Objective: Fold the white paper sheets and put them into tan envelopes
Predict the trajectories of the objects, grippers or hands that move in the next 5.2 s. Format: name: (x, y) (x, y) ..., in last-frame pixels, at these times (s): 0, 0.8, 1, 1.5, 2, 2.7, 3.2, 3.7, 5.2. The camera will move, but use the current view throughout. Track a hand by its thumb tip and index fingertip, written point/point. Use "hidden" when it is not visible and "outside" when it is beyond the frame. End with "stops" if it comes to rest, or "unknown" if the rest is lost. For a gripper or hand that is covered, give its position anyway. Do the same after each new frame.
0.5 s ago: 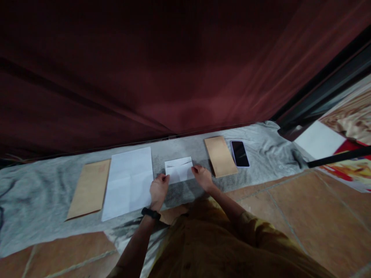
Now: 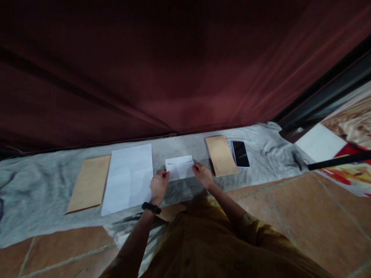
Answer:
left hand: (168, 173)/(167, 176) (168, 175)/(167, 172) (168, 174)/(167, 171) (168, 171)/(167, 169) (168, 175)/(167, 171) (168, 172)/(167, 169) (169, 173)/(167, 171) (170, 176)/(168, 173) (173, 186)/(175, 180)
right hand: (194, 167)/(194, 171) (193, 165)/(194, 168) (193, 164)/(195, 167) (195, 167)/(194, 167) (194, 167)/(194, 168) (194, 166)/(196, 166) (194, 166)/(196, 166) (185, 175)/(185, 169) (183, 182)/(181, 171)

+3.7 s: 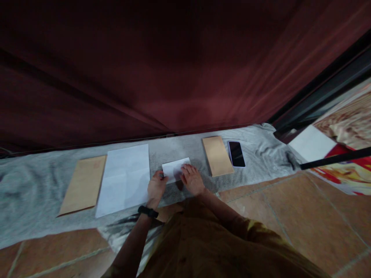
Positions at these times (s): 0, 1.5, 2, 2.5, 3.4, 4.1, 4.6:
left hand: (167, 177)/(165, 173) (170, 187)/(171, 180) (179, 175)/(175, 164) (179, 176)/(174, 164) (178, 183)/(175, 170) (182, 194)/(180, 180) (181, 192)/(178, 181)
right hand: (182, 175)/(182, 169) (180, 182)/(178, 171) (181, 186)/(180, 175) (186, 181)/(185, 170) (183, 175)/(183, 164) (186, 174)/(185, 163) (182, 184)/(177, 175)

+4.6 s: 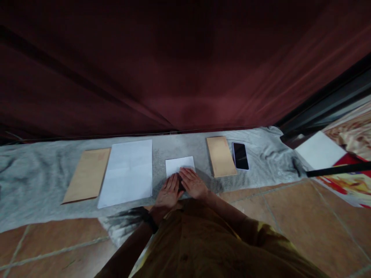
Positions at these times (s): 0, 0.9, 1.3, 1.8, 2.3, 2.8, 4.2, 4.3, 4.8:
left hand: (182, 190)/(180, 178) (183, 175)/(180, 163) (183, 175)/(180, 164) (183, 176)/(181, 164) (173, 177)/(169, 165) (171, 171)/(164, 163) (171, 173)/(168, 166) (172, 174)/(171, 166) (174, 175)/(174, 165)
right hand: (184, 182)/(180, 172) (191, 187)/(189, 175) (187, 174)/(183, 165) (190, 173)/(190, 162) (193, 172)/(193, 162) (193, 172)/(193, 162) (191, 179)/(186, 178) (189, 181)/(185, 173) (187, 183)/(185, 173)

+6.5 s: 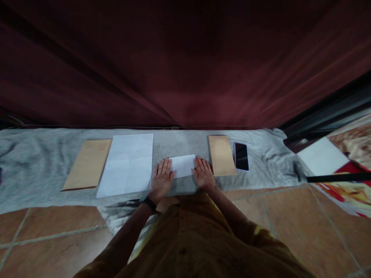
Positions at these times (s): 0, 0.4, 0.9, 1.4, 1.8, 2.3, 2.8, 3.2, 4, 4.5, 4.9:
left hand: (173, 172)/(170, 160) (185, 184)/(185, 171) (183, 187)/(185, 175) (191, 190)/(191, 176) (191, 190)/(191, 176) (190, 187)/(191, 175) (180, 186)/(177, 172) (187, 174)/(187, 163) (182, 175)/(179, 163) stops
right hand: (195, 170)/(195, 160) (194, 171)/(195, 160) (193, 185)/(191, 172) (195, 182)/(193, 171) (192, 169)/(192, 159) (192, 178)/(190, 169) (194, 184)/(191, 174) (194, 184)/(191, 173) (197, 184)/(196, 172) (187, 187)/(184, 175) (194, 186)/(193, 174)

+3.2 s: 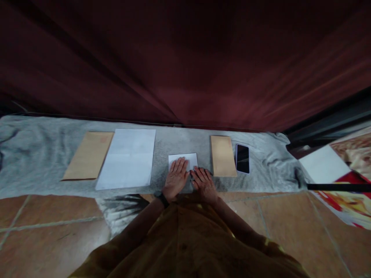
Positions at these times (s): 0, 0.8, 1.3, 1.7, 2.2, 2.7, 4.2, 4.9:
folded white paper sheet: (183, 164) (183, 164) (183, 164) (183, 164) (182, 164) (183, 164) (183, 164) (176, 157)
left hand: (187, 173)/(187, 161) (181, 173)/(179, 161) (181, 174)/(179, 161) (180, 174)/(179, 160) (187, 188)/(188, 175) (176, 190)/(175, 175) (181, 187)/(181, 174) (185, 171)/(186, 166)
right hand: (193, 183)/(190, 172) (196, 183)/(196, 171) (186, 185)/(184, 173) (193, 185)/(193, 172) (194, 185)/(193, 172) (196, 184)/(196, 172) (195, 166)/(197, 160) (185, 176)/(179, 170)

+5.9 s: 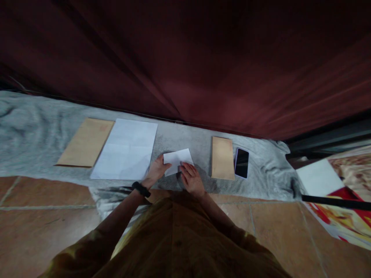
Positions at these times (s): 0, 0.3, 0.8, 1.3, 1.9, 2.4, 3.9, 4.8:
right hand: (182, 176)/(179, 168) (182, 176)/(179, 169) (183, 176)/(179, 168) (186, 175)/(182, 169) (192, 168)/(189, 163) (179, 180)/(178, 168) (181, 164)/(182, 154) (177, 165)/(177, 156)

